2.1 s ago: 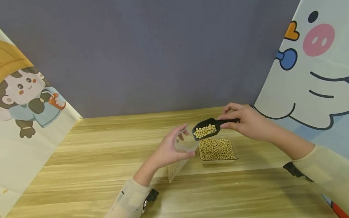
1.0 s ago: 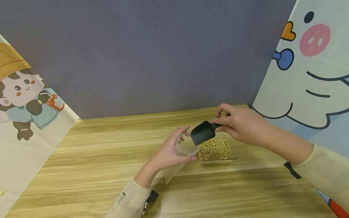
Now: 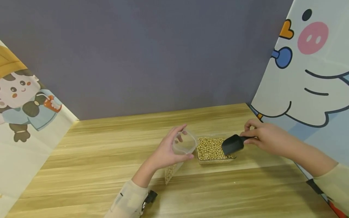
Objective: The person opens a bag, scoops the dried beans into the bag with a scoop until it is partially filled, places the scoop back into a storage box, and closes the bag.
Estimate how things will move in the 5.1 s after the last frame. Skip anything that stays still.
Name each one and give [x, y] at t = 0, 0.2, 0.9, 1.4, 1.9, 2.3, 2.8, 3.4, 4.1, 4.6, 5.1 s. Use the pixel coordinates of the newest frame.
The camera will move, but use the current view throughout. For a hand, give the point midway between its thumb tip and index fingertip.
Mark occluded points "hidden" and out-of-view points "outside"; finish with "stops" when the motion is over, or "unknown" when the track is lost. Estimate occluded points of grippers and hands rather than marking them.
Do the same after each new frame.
black plastic scoop: [235, 144] [232, 147] [222, 151] [217, 150] [216, 150] [214, 149] [220, 147] [216, 125] [204, 130] [203, 129] [224, 123]
right hand: [246, 143] [243, 146] [231, 152] [226, 152] [225, 151] [224, 151] [231, 148] [229, 126] [214, 128] [213, 125] [236, 122]

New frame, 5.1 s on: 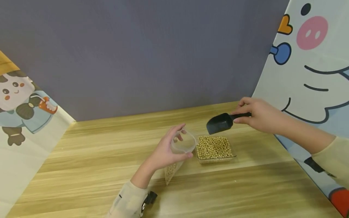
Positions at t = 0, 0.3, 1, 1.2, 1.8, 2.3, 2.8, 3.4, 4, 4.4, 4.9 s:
black plastic scoop: [224, 122] [233, 129] [226, 136] [223, 138] [215, 140] [215, 140] [221, 143] [223, 142] [217, 125] [207, 130] [208, 129]
left hand: [190, 140] [190, 140] [191, 140] [191, 140] [190, 140] [190, 140] [190, 140] [190, 141] [194, 142] [198, 141] [198, 141]
right hand: [235, 120] [242, 128] [234, 135] [231, 137] [222, 139] [223, 140] [229, 143] [233, 142] [229, 124] [217, 127] [220, 125]

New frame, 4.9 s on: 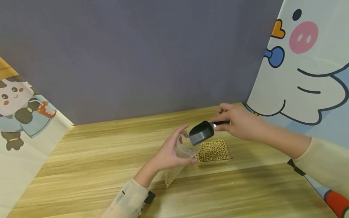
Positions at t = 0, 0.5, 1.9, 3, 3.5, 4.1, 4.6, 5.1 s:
black plastic scoop: [204, 131] [233, 139] [212, 153] [218, 150] [220, 142] [216, 132] [204, 131] [193, 133]
right hand: [215, 127] [242, 134] [222, 154] [228, 151] [231, 142] [228, 132] [215, 128] [203, 130]

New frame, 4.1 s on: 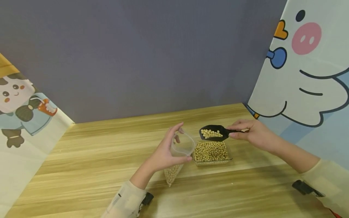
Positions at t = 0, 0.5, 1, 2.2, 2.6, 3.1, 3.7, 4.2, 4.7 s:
black plastic scoop: [218, 133] [206, 132] [194, 134] [231, 135] [226, 139] [228, 142] [229, 148] [229, 141] [219, 147]
right hand: [229, 133] [217, 129] [205, 131] [240, 133] [233, 137] [233, 138] [235, 144] [239, 140] [228, 148]

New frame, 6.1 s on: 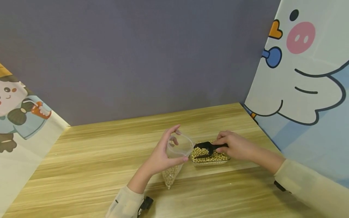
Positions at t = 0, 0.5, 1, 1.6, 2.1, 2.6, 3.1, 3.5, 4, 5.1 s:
black plastic scoop: [207, 150] [209, 149] [216, 141] [196, 133] [201, 126] [230, 141] [221, 149] [216, 152] [211, 153] [219, 143]
left hand: [186, 143] [185, 143] [185, 143] [187, 143] [183, 142] [180, 142] [179, 142] [177, 142] [179, 142] [180, 141]
right hand: [216, 150] [220, 149] [226, 140] [208, 126] [215, 123] [240, 137] [232, 145] [225, 150] [220, 154] [230, 142]

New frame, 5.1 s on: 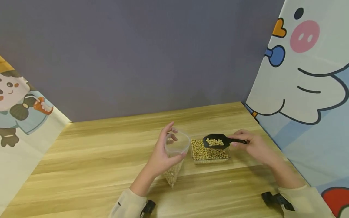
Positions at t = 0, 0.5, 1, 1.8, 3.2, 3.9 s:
black plastic scoop: [220, 141] [204, 126] [193, 127] [216, 124] [215, 141] [208, 144]
right hand: [231, 141] [217, 123] [205, 122] [228, 122] [224, 141] [217, 143]

